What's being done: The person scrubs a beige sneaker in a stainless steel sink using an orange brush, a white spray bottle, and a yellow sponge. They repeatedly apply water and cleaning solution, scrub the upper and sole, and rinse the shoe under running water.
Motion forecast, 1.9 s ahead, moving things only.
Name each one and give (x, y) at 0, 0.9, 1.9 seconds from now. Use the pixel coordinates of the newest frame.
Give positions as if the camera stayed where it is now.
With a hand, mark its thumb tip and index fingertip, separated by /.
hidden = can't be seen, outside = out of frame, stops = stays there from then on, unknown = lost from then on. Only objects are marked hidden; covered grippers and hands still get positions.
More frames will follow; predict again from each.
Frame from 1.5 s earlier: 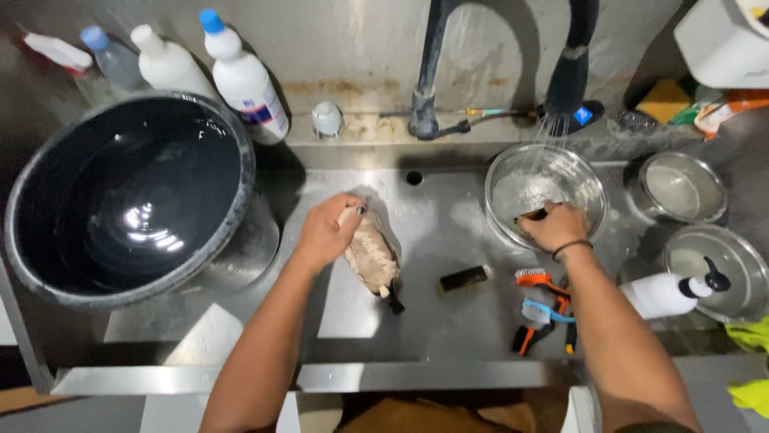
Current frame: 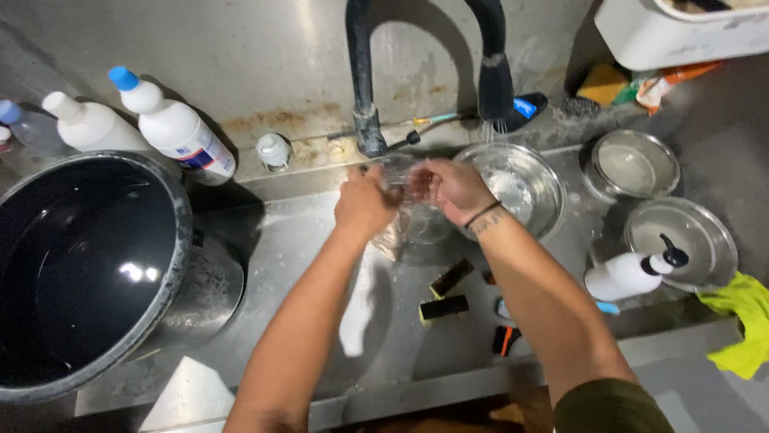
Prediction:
beige sneaker: (387, 235) (360, 246) (341, 269)
left hand: (398, 191)/(381, 188) (332, 230)/(323, 213) (320, 319)/(294, 265)
right hand: (429, 164)/(421, 170) (488, 196)/(474, 203) (379, 264)/(383, 243)

